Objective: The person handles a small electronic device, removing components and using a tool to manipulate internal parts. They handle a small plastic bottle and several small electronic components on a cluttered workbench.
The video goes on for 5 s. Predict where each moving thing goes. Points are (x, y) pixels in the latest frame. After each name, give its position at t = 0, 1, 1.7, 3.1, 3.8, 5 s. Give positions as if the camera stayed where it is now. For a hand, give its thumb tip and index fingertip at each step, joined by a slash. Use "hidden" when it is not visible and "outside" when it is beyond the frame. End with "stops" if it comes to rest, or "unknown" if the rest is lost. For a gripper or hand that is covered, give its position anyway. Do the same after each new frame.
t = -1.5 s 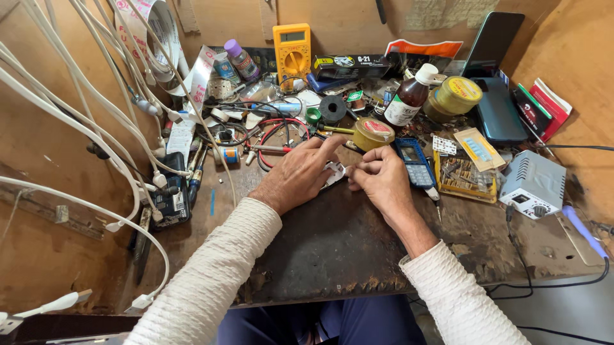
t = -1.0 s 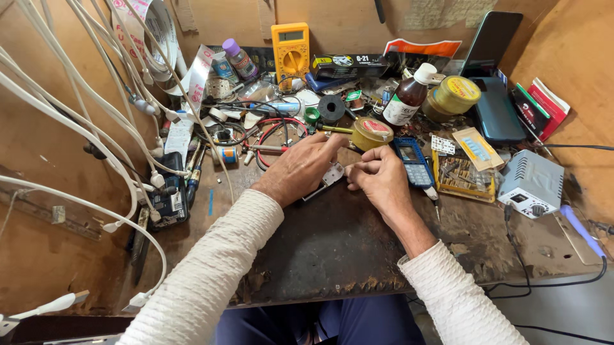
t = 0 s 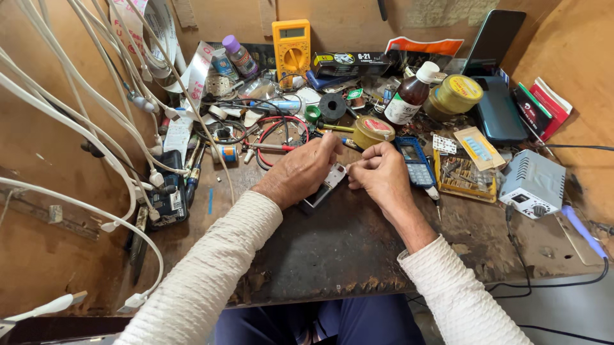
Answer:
left hand: (327, 160)/(335, 149) (321, 161)/(325, 149) (322, 163)/(327, 152) (320, 165)/(325, 152) (333, 198)/(304, 160) (320, 194)/(300, 160)
right hand: (351, 166)/(363, 156) (348, 165)/(354, 157) (351, 159)/(350, 159) (341, 170)/(340, 162) (334, 168)/(336, 161) (330, 161)/(336, 161)

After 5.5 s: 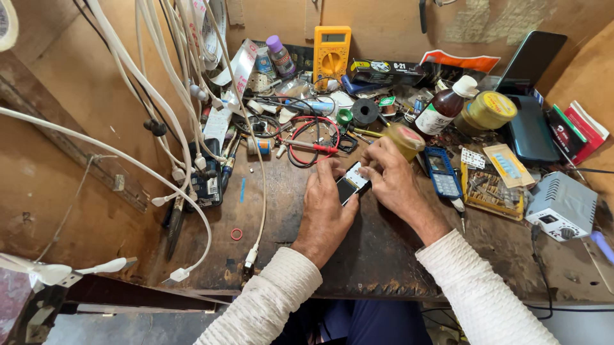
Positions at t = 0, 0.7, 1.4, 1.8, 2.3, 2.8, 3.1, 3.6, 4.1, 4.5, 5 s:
right hand: (360, 171)/(365, 163) (357, 168)/(362, 162) (365, 169)/(368, 166) (360, 174)/(361, 162) (366, 172)/(364, 168) (370, 172)/(365, 166) (373, 174)/(365, 167) (371, 174)/(366, 166) (370, 168)/(368, 164) (373, 168)/(370, 163) (383, 168)/(381, 163)

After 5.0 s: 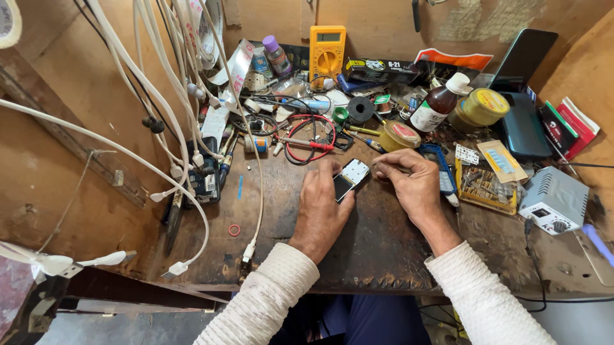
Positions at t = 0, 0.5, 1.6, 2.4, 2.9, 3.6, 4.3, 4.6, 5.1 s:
opened small black keypad phone: (349, 179) (349, 179) (352, 180) (344, 177) (341, 176) (341, 177) (349, 175) (349, 176) (353, 167)
left hand: (350, 192)/(338, 166) (349, 192)/(337, 166) (349, 193)/(336, 150) (340, 191)/(326, 150) (341, 191)/(327, 150) (343, 191)/(333, 150) (343, 190)/(344, 156) (349, 187)/(346, 158) (373, 191)/(383, 156)
right hand: (379, 165)/(377, 160) (399, 156)/(397, 150) (437, 159)/(437, 157) (368, 166)/(368, 171) (354, 170)/(362, 174) (355, 169)/(362, 174) (429, 182)/(429, 179) (393, 172)/(402, 171) (393, 164)/(402, 168)

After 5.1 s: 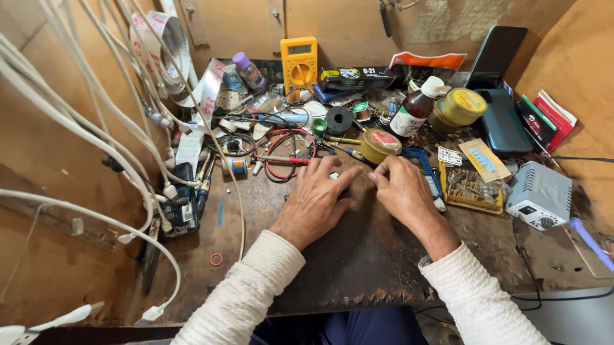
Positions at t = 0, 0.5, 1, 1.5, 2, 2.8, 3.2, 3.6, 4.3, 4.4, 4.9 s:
left hand: (351, 205)/(357, 169) (334, 204)/(339, 184) (331, 201)/(336, 185) (328, 201)/(334, 186) (327, 200)/(333, 186) (327, 200)/(333, 185) (327, 201)/(333, 186) (327, 202)/(333, 186) (325, 202)/(329, 179) (325, 203)/(329, 176) (327, 205)/(313, 152)
right hand: (372, 174)/(382, 177) (377, 176)/(377, 167) (372, 163)/(371, 156) (351, 175)/(350, 175) (350, 177)/(350, 179) (349, 180)/(348, 181) (346, 179)/(346, 181) (345, 178)/(346, 180) (357, 166)/(358, 166) (359, 167)/(361, 165) (343, 170)/(339, 168)

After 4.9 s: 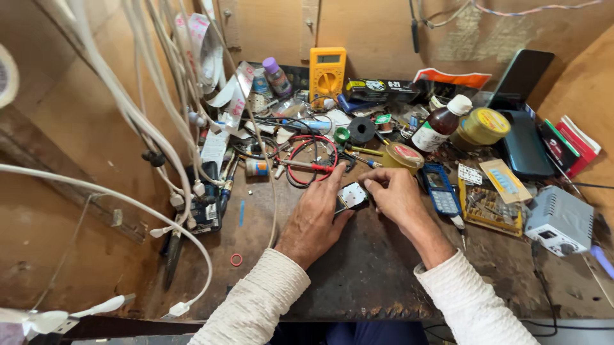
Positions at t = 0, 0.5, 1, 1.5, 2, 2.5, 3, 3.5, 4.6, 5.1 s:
left hand: (350, 214)/(342, 161) (347, 214)/(340, 161) (347, 213)/(336, 159) (348, 211)/(326, 160) (347, 211)/(326, 163) (347, 209)/(326, 162) (350, 210)/(330, 164) stops
right hand: (366, 180)/(361, 178) (364, 181)/(360, 181) (352, 183)/(361, 185) (353, 182)/(363, 184) (350, 183)/(359, 185) (349, 180)/(354, 181) (350, 193)/(359, 188) (355, 188)/(365, 183) (350, 184)/(360, 187) (348, 194)/(357, 184)

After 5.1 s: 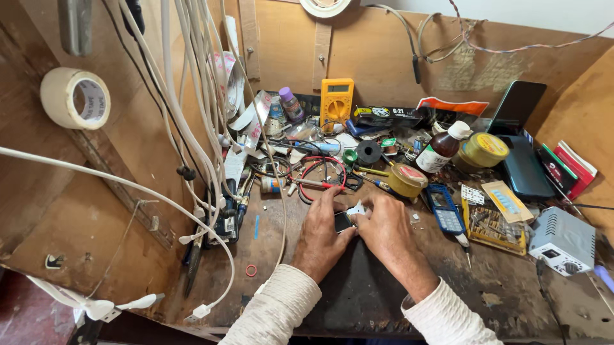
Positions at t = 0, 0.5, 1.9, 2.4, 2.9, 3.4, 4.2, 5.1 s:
white keypad dome sheet: (356, 210) (356, 212) (444, 170) (416, 175) (419, 179) stops
right hand: (355, 214)/(363, 205) (356, 211)/(363, 211) (437, 171)/(445, 167) (424, 184)/(421, 174) (412, 193)/(426, 172) (412, 193)/(428, 176) (416, 185)/(440, 164) (354, 243)/(363, 208)

